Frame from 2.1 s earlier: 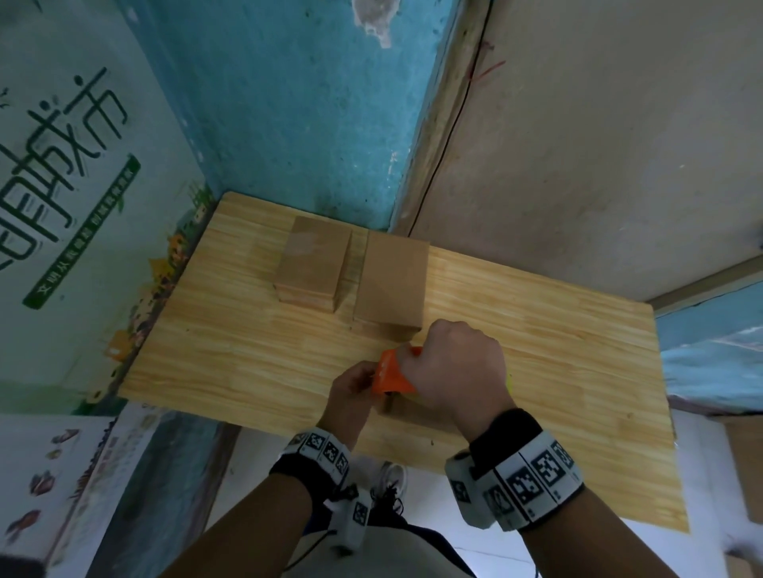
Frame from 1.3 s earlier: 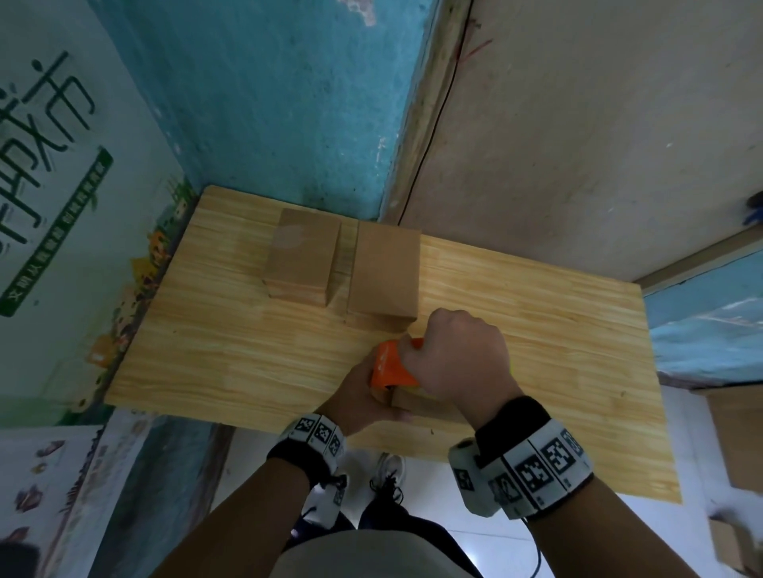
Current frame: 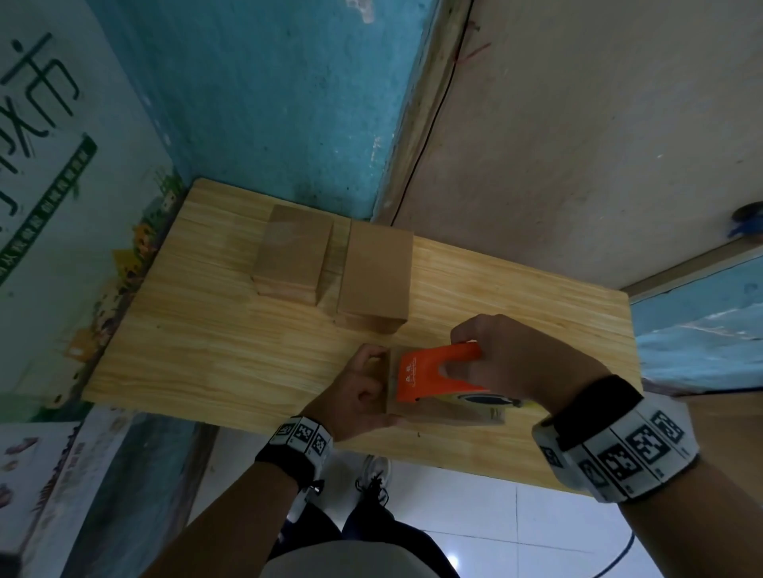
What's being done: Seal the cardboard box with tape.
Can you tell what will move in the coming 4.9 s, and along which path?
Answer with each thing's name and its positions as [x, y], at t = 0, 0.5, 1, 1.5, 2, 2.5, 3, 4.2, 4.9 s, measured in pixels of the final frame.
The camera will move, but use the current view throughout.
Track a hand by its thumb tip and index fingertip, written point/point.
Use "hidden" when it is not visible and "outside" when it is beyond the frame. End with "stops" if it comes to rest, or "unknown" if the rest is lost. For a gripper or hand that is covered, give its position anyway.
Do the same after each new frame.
orange tape dispenser with tape roll: [451, 377] [450, 376] [449, 380] [457, 384] [495, 383] [482, 382] [514, 386] [567, 412] [559, 413]
left hand: [401, 418]/[368, 413] [400, 418]/[391, 364] [399, 354]/[400, 345] [395, 354]/[400, 356] [395, 354]/[400, 355] [416, 328]/[406, 347] [416, 323]/[408, 329] [425, 323]/[414, 338] [421, 325]/[411, 337]
right hand: [437, 361]/[450, 348] [435, 362]/[464, 366] [438, 371]/[463, 375] [446, 369]/[467, 371] [477, 368]/[501, 374] [466, 374]/[486, 372] [491, 360]/[507, 357] [567, 403]/[565, 415] [559, 402]/[570, 422]

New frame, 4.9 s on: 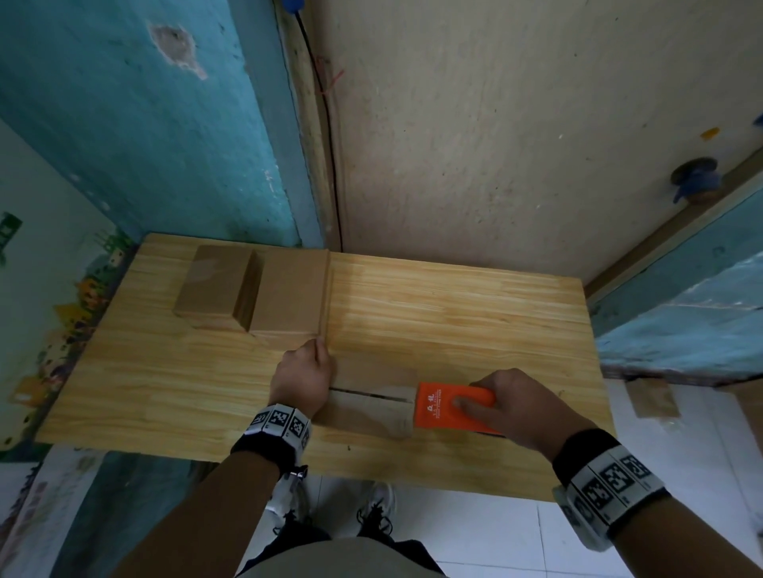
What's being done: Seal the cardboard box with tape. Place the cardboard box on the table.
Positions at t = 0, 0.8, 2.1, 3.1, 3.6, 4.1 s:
orange tape dispenser with tape roll: [460, 409] [462, 407] [478, 422] stops
large brown cardboard box: [367, 396] [367, 395] [365, 396] [358, 405] [356, 406] [366, 410]
left hand: [321, 336]/[323, 350] [325, 336]/[326, 351] [318, 339]/[322, 349] [308, 354]/[328, 372] [333, 391]/[313, 366] [343, 436]/[341, 366]
right hand: [455, 397]/[479, 417] [438, 404]/[468, 418] [383, 419]/[414, 376] [404, 409]/[406, 384] [391, 443]/[394, 408] [411, 442]/[419, 409]

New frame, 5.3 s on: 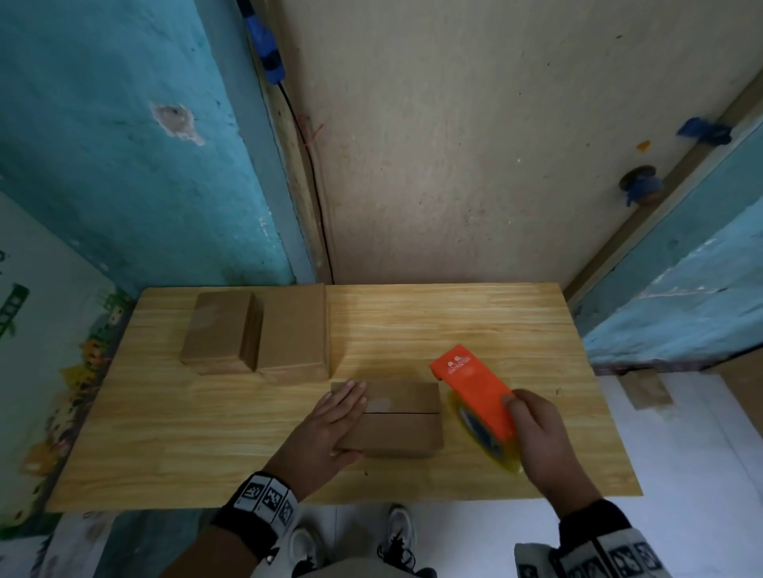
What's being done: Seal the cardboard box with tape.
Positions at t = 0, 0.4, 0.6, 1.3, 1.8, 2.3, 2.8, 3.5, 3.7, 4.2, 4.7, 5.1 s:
orange tape dispenser with tape roll: [480, 403] [414, 407] [388, 401] [373, 408] [359, 408] [339, 407] [332, 408] [332, 407] [330, 407] [338, 409] [359, 401] [384, 398]
large brown cardboard box: [389, 417] [386, 430] [389, 432] [387, 439] [387, 439] [387, 439] [387, 439] [386, 440] [385, 438] [392, 435] [397, 430] [401, 424]
left hand: [364, 453]/[368, 393] [363, 450]/[374, 400] [357, 449]/[370, 410] [325, 414]/[334, 401] [317, 413]/[304, 403] [315, 422]/[296, 413] [323, 426]/[313, 421] [330, 446]/[340, 414] [339, 460]/[326, 384] [345, 461]/[336, 397] [352, 451]/[345, 395] [354, 456]/[339, 427]
right hand: [506, 394]/[498, 421] [431, 380]/[444, 411] [397, 373]/[415, 405] [374, 379]/[395, 408] [350, 381]/[385, 403] [320, 384]/[357, 398] [311, 385]/[352, 396] [312, 383]/[355, 396] [312, 383]/[353, 396] [307, 396]/[350, 398] [322, 385]/[338, 378] [356, 379]/[364, 372]

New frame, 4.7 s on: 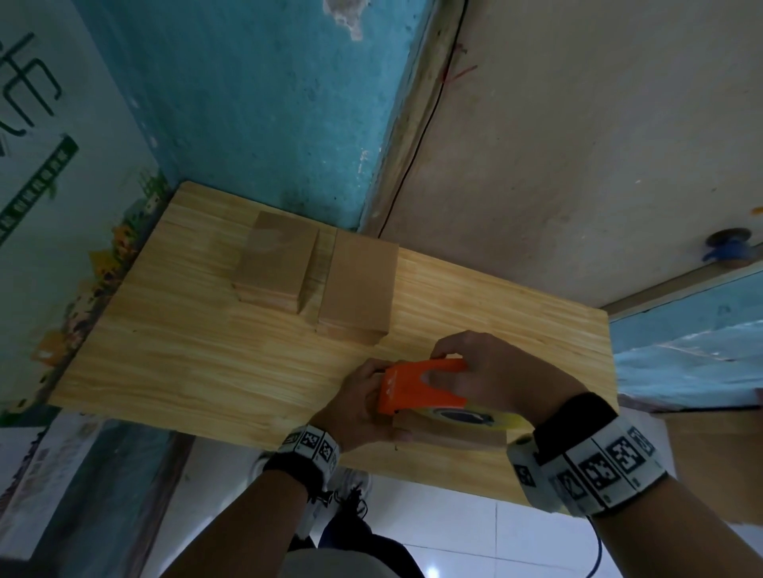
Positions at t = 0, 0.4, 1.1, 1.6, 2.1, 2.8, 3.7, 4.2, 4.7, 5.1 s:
orange tape dispenser with tape roll: [441, 391] [469, 395] [457, 398] [463, 397] [494, 407] [526, 414] [541, 420] [546, 424] [544, 432] [542, 433]
large brown cardboard box: [447, 420] [448, 413] [438, 412] [438, 413] [433, 410] [435, 407] [445, 410] [433, 406] [409, 400] [397, 396]
left hand: [411, 434]/[408, 373] [410, 438]/[388, 401] [380, 386]/[387, 361] [400, 336]/[393, 363] [396, 343]/[385, 354] [406, 341]/[390, 361] [452, 355]/[430, 370] [438, 349]/[419, 371] [414, 353]/[393, 364] [464, 380]/[447, 374]
right hand: [420, 368]/[427, 362] [456, 373]/[458, 364] [451, 380]/[462, 388] [446, 385]/[466, 390] [471, 385]/[500, 395] [506, 392]/[527, 405] [520, 404]/[542, 412] [534, 407]/[550, 420] [535, 415]/[546, 427] [531, 412]/[544, 426]

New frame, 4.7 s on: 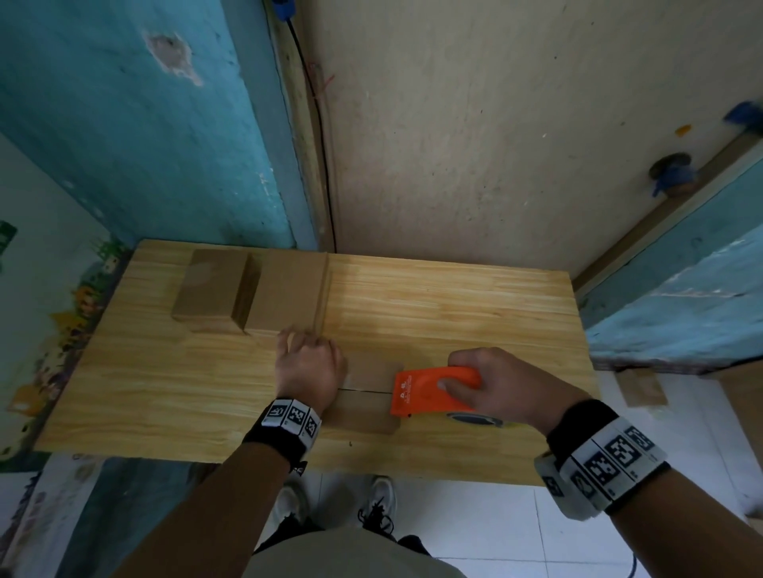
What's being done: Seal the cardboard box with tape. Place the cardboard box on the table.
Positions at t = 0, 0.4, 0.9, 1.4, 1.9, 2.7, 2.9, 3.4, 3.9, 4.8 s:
orange tape dispenser with tape roll: [447, 394] [444, 394] [458, 400] [458, 401] [435, 407] [472, 410] stops
left hand: [336, 346]/[326, 361] [392, 363]/[380, 362] [389, 350]/[381, 361] [389, 348]/[381, 358] [387, 349]/[381, 353] [308, 369]/[304, 363] [309, 374]/[312, 371] [307, 368]/[308, 372] [303, 409]/[294, 353] [321, 394]/[306, 344]
right hand: [439, 380]/[457, 390] [435, 378]/[455, 390] [456, 385]/[467, 395] [460, 388]/[468, 395] [410, 399]/[429, 406] [370, 397]/[409, 360] [370, 391]/[410, 359] [381, 371]/[373, 380] [382, 414]/[400, 399] [377, 428]/[389, 379]

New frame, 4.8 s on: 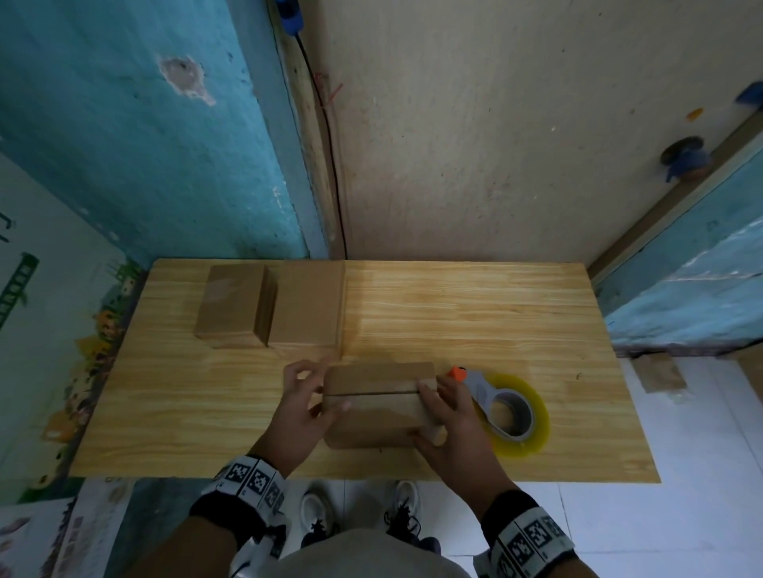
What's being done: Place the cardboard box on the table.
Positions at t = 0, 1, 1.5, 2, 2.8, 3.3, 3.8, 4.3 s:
large brown cardboard box: [380, 404] [377, 405] [371, 411] [388, 403] [410, 319] [399, 312] [389, 316] [389, 316]
medium brown cardboard box: [308, 309] [308, 309] [308, 309] [308, 309] [308, 309] [308, 309] [313, 302] [321, 296]
left hand: [352, 404]/[332, 355] [355, 394]/[347, 379] [342, 425]/[314, 359] [386, 447]/[364, 357] [384, 331]/[391, 312] [380, 328]/[370, 297] [276, 317]/[271, 293] [292, 315]/[286, 293]
right hand: [409, 435]/[417, 384] [425, 389]/[414, 379] [428, 375]/[410, 377] [431, 355]/[415, 355] [438, 315]/[432, 295] [419, 315]/[430, 300] [313, 319]/[319, 286] [330, 329]/[340, 303]

